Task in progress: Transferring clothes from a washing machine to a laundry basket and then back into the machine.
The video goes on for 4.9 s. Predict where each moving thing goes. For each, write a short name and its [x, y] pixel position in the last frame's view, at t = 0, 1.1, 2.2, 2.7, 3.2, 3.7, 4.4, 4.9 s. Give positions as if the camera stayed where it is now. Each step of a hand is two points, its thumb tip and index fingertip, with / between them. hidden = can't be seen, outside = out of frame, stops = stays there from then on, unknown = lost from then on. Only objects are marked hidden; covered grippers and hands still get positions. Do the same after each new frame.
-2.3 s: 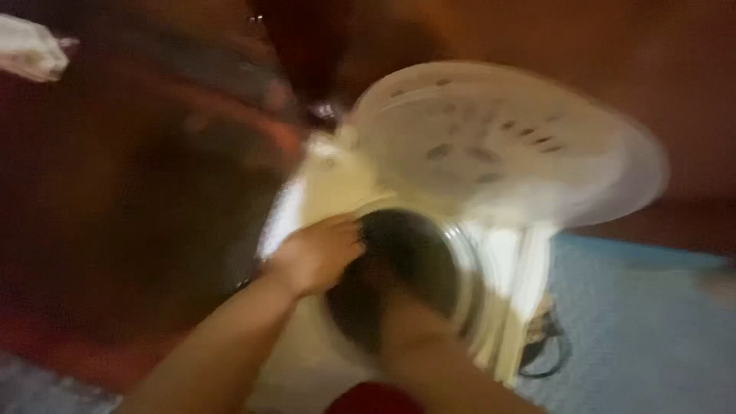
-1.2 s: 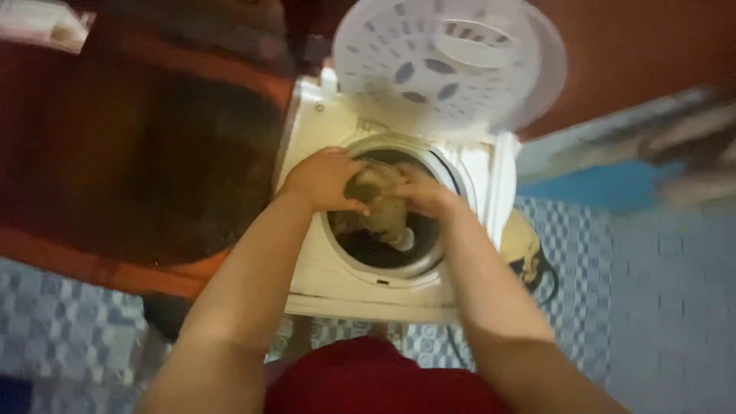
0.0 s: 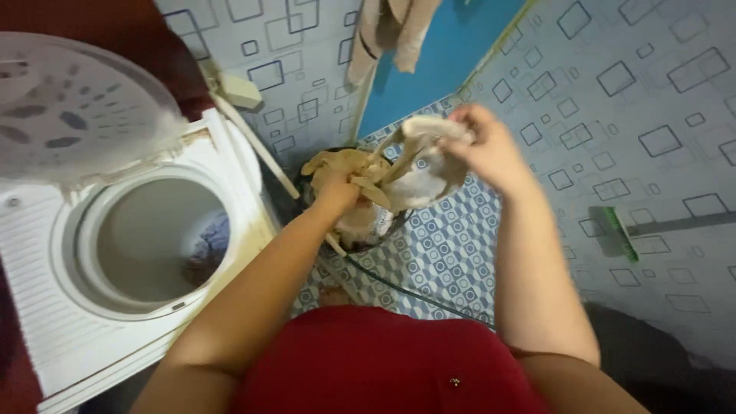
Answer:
beige garment: [412, 167] [369, 206] hidden hidden [313, 220] stops
blue and pink floral garment: [208, 247] [208, 247] hidden hidden [152, 215] [155, 81] [115, 159] [200, 134]
left hand: [360, 185]/[363, 176] [316, 187]/[316, 166] [98, 195]/[107, 197] [83, 181]/[94, 186] [95, 197]/[101, 184] [144, 206]/[150, 197] [102, 163]/[66, 126] [174, 154]/[178, 139]
right hand: [442, 144]/[448, 126] [395, 191]/[397, 184] [123, 202]/[121, 183] [61, 187]/[59, 163] [107, 182]/[106, 172] outside/[55, 13] [160, 111]/[155, 102] [243, 121]/[252, 102]

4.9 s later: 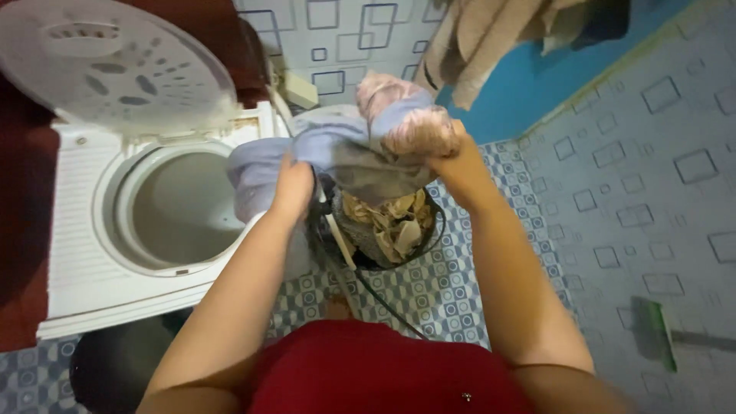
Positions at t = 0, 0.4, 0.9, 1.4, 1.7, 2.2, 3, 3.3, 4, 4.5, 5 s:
blue and pink floral garment: [351, 149] [436, 148] [514, 150] [455, 192] [438, 199] [412, 196] [396, 219] stops
white perforated spin cover disc: [121, 75] [121, 75] [121, 75] [121, 75] [121, 75] [121, 75] [121, 75] [121, 75] [134, 77] [134, 79] [142, 96]
clear round inner lid: [115, 63] [115, 63] [115, 63] [115, 63] [115, 63] [115, 63] [115, 63] [115, 63] [165, 97] [195, 97] [215, 103]
left hand: [310, 162]/[310, 147] [441, 169]/[433, 123] [379, 202]/[372, 194] [408, 185]/[399, 179] [401, 192]/[397, 178] [369, 218]/[377, 205] [330, 186]/[334, 167] [179, 121]/[141, 67] [206, 163]/[171, 82] [200, 153]/[180, 80] [200, 152]/[182, 78]
right hand: [414, 147]/[417, 129] [446, 192]/[458, 157] [552, 162]/[602, 128] [479, 204]/[499, 175] [452, 212]/[470, 199] [437, 235]/[445, 225] [353, 180]/[347, 157] [225, 81]/[204, 26] [219, 75]/[213, 11] [222, 75]/[214, 9] [211, 78]/[220, 38]

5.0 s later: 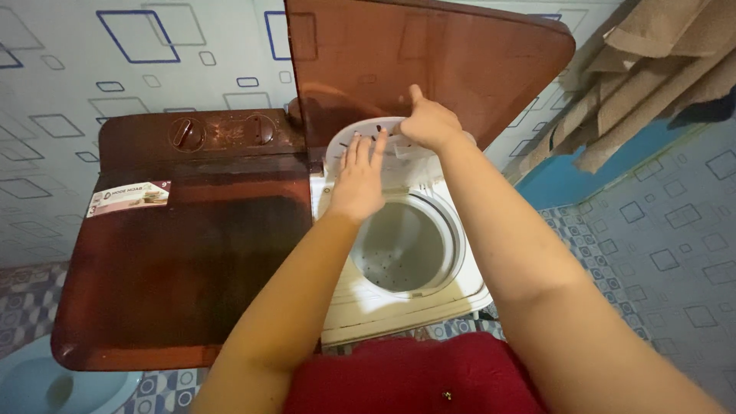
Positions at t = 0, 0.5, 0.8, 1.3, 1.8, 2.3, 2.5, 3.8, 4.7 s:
white perforated spin cover disc: [374, 144] [375, 142] [364, 123] [427, 62] [441, 161] [412, 231] [416, 234] hidden hidden
clear round inner lid: [386, 149] [387, 148] [391, 147] [396, 135] [390, 111] [392, 133] [392, 133] [392, 133] [386, 152]
left hand: [372, 186]/[380, 131] [373, 187]/[382, 130] [371, 183]/[382, 125] [364, 166]/[359, 107] [353, 162]/[350, 120] [374, 200]/[360, 165] [394, 218]/[379, 192] [361, 204]/[353, 176] [389, 163]/[382, 135]
right hand: [400, 132]/[407, 103] [409, 130]/[401, 127] [414, 118]/[410, 107] [541, 73]/[543, 54] [511, 159]/[510, 153] [443, 221]/[441, 203] [442, 233]/[436, 213] [387, 223]/[382, 220] [403, 144]/[400, 135]

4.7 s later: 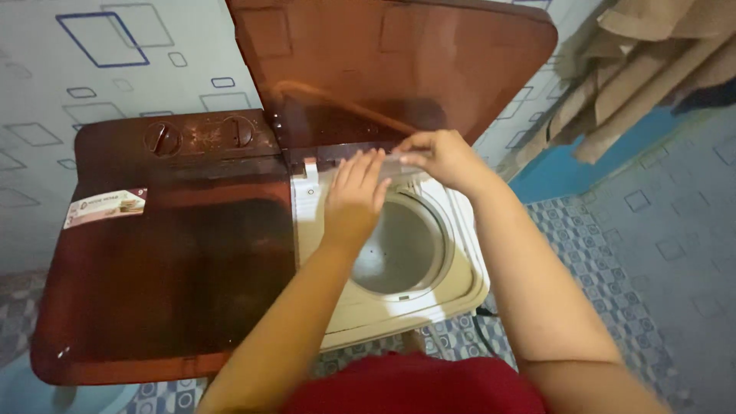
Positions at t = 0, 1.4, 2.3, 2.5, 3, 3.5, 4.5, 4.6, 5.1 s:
clear round inner lid: [385, 167] [384, 192] [392, 191] [392, 190] [412, 202] stops
brown translucent washer lid: [391, 69] [391, 69] [391, 69] [391, 69] [391, 69] [432, 40] [416, 93] [405, 109] [387, 176]
left hand: [387, 182]/[380, 152] [396, 247]/[380, 215] [396, 249]/[381, 220] [397, 249]/[383, 221] [402, 205]/[391, 169] [432, 23]/outside [437, 76]/[422, 56] [423, 112]/[409, 88] [386, 212]/[379, 188]
right hand: [403, 161]/[400, 151] [399, 245]/[393, 217] [401, 247]/[394, 224] [401, 248]/[394, 223] [406, 200]/[403, 167] [442, 4]/outside [452, 84]/[437, 54] [436, 111]/[423, 86] [409, 211]/[392, 192]

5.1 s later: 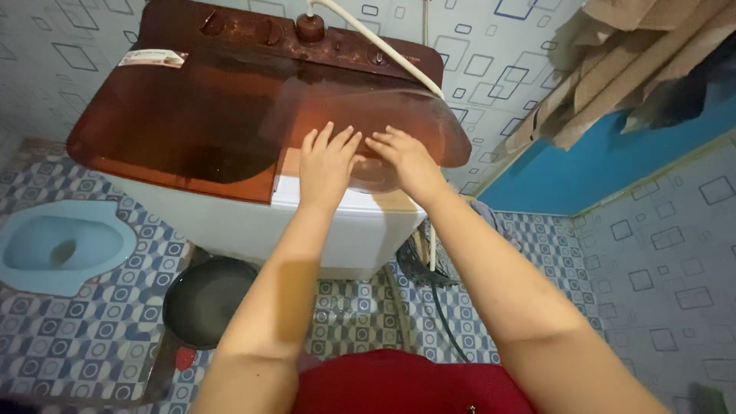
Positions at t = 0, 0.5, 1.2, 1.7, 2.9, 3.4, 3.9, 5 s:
brown translucent washer lid: [374, 132] [397, 133] [371, 73] [369, 23] [369, 23] outside [397, 2] [372, 112]
white inlet hose: [391, 52] [391, 52] [391, 52] [465, 181] [455, 147] [470, 135] [458, 148] [396, 76]
left hand: [362, 157]/[358, 132] [381, 174]/[386, 148] [528, 95]/[532, 50] [484, 136]/[504, 113] [485, 70]/[496, 42] outside [510, 44]/[485, 15] [419, 211]/[415, 162]
right hand: [384, 161]/[370, 139] [404, 179]/[399, 155] [537, 64]/[540, 53] [472, 110]/[468, 105] [447, 95]/[443, 92] [474, 79]/[464, 75] [458, 106]/[457, 99] [439, 107]/[439, 101]

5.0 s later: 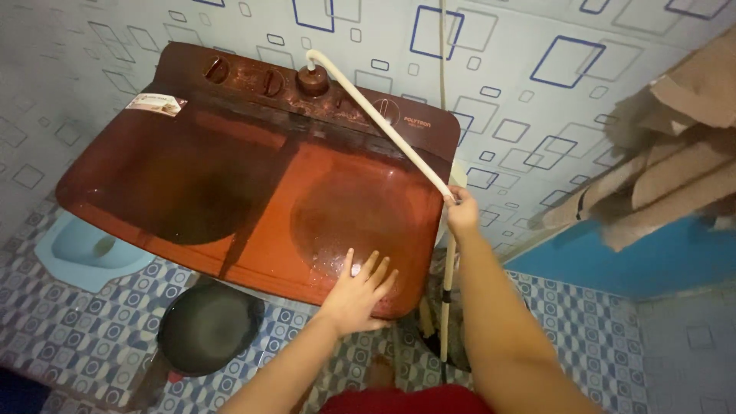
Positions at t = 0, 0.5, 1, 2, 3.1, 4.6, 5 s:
brown translucent washer lid: [339, 224] [349, 245] [326, 268] [326, 268] [326, 268] hidden hidden
left hand: [388, 328]/[392, 270] [361, 245]/[353, 212] [333, 211]/[329, 181] [338, 223]/[333, 189] [467, 390]/[496, 337] outside outside
right hand: [445, 195]/[446, 188] [429, 195]/[436, 183] [397, 148]/[396, 141] [387, 163]/[395, 143] [512, 411]/[569, 402] outside outside

